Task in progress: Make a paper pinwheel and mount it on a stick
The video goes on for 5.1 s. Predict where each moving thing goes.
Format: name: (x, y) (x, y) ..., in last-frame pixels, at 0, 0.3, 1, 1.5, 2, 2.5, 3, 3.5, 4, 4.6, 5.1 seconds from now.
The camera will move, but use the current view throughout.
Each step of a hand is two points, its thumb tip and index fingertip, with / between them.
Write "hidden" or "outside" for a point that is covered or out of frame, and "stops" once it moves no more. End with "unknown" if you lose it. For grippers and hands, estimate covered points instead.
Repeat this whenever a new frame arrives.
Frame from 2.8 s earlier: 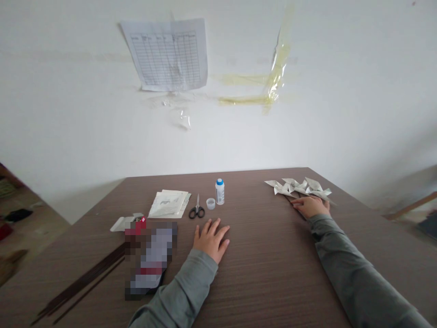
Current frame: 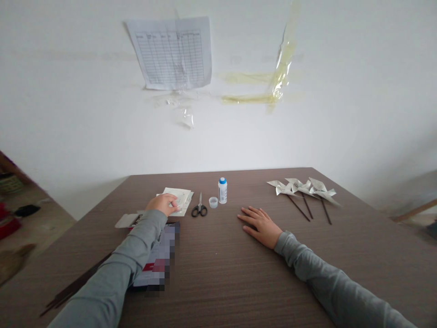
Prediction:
square sheet of printed paper: (170, 201) (171, 201) (197, 224) (200, 234) (224, 236) (229, 235) stops
left hand: (178, 208)/(172, 210) (177, 205)/(173, 209) (205, 239)/(205, 245) (211, 243)/(212, 226) (231, 247)/(233, 227) (229, 241)/(230, 223) (224, 244)/(218, 221) (221, 241)/(228, 226) (220, 243)/(221, 223) (221, 242)/(222, 224) (218, 251)/(222, 233)
right hand: (240, 229)/(233, 218) (240, 229)/(234, 218) (241, 228)/(234, 217) (242, 228)/(234, 218) (243, 225)/(232, 213) (235, 242)/(224, 224) (239, 237)/(238, 216) (236, 237)/(225, 223) (237, 242)/(229, 218) (239, 238)/(234, 215) (248, 236)/(235, 229)

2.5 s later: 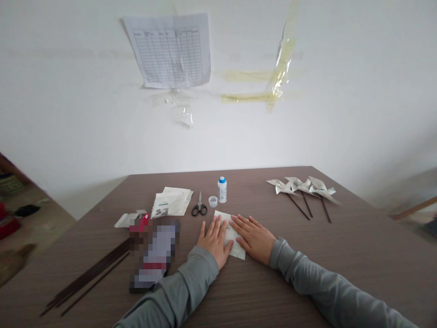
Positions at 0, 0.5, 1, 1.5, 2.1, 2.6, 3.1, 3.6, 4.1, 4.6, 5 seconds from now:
square sheet of printed paper: (228, 234) (229, 234) (229, 234) (229, 233) (230, 232) (230, 233) (228, 225) stops
left hand: (229, 241)/(230, 223) (223, 243)/(218, 221) (220, 240)/(228, 225) (220, 242)/(220, 222) (220, 242)/(222, 223) (218, 251)/(222, 233) (213, 239)/(216, 237) (210, 231)/(215, 228) (213, 230)/(221, 227) (215, 229)/(221, 227) (220, 226)/(225, 222)
right hand: (235, 242)/(223, 224) (239, 236)/(237, 215) (235, 236)/(225, 223) (237, 241)/(228, 218) (239, 237)/(233, 214) (248, 235)/(235, 228) (246, 230)/(243, 232) (247, 221)/(243, 218) (245, 222)/(239, 222) stops

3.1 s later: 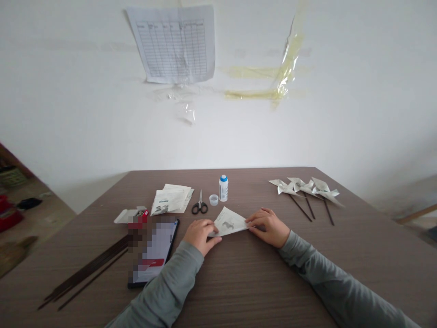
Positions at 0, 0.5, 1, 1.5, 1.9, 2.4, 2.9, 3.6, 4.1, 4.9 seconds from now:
left hand: (213, 238)/(216, 235) (211, 229)/(216, 226) (214, 229)/(222, 225) (216, 227)/(222, 225) (221, 224)/(226, 221) (223, 224)/(231, 218) (223, 224)/(231, 217) (223, 224)/(231, 217) (223, 224)/(231, 217) (231, 225)/(232, 219)
right hand: (248, 229)/(245, 231) (249, 220)/(245, 217) (247, 221)/(241, 221) (247, 221)/(241, 222) (248, 221)/(241, 221) (248, 222)/(241, 221) (248, 221)/(241, 221) (248, 222)/(241, 220) (250, 222)/(246, 224) (251, 221)/(248, 225)

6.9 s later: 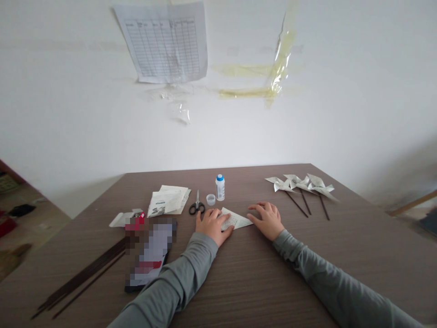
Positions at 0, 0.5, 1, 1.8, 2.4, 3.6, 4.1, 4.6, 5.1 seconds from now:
left hand: (229, 226)/(230, 216) (229, 226)/(229, 218) (227, 227)/(229, 218) (228, 227)/(229, 218) (232, 228)/(230, 218) (206, 234)/(215, 224) (209, 231)/(218, 223) (197, 230)/(211, 219) (205, 232)/(214, 220)
right hand: (251, 215)/(247, 209) (238, 225)/(241, 209) (248, 224)/(247, 207) (242, 222)/(234, 213) (238, 225)/(233, 215) stops

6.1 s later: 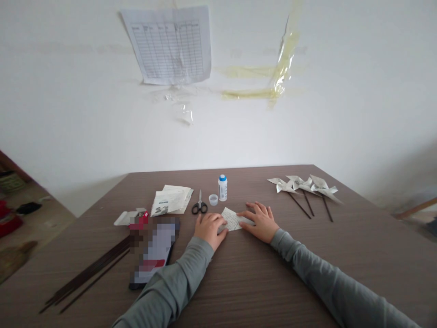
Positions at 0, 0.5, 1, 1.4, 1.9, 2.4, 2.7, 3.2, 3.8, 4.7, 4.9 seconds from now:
left hand: (222, 229)/(227, 225) (228, 229)/(227, 223) (216, 232)/(222, 221) (209, 233)/(214, 224) (204, 235)/(212, 225) (221, 230)/(224, 223) (228, 229)/(226, 225) (218, 232)/(223, 223) (207, 233)/(215, 223) (204, 234)/(213, 222) (204, 237)/(214, 223)
right hand: (238, 225)/(235, 215) (234, 229)/(235, 214) (247, 227)/(240, 213) (253, 225)/(244, 217) (257, 226)/(243, 219) (238, 228)/(241, 221) (234, 229)/(241, 221) (242, 229)/(242, 219) (252, 228)/(245, 219) (256, 220)/(246, 219) (251, 214)/(246, 217)

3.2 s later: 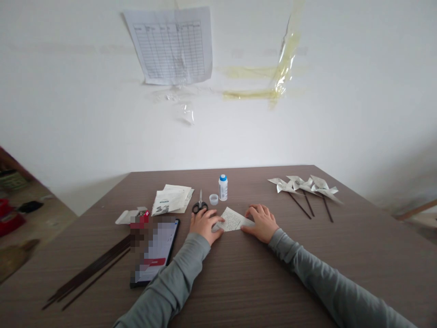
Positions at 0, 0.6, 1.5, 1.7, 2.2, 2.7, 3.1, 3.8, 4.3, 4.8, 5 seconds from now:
square sheet of printed paper: (231, 220) (231, 221) (230, 220) (230, 220) (218, 224) (228, 226) stops
left hand: (218, 231)/(223, 221) (208, 231)/(215, 222) (205, 232)/(214, 221) (205, 235)/(215, 222) (204, 229)/(211, 217) (214, 232)/(218, 220) (212, 230)/(219, 220) stops
right hand: (243, 228)/(243, 218) (253, 226)/(246, 218) (257, 219)/(246, 218) (252, 213)/(247, 216) (241, 223)/(239, 219) (242, 224)/(236, 221) (243, 225)/(235, 219) (244, 224)/(238, 220) stops

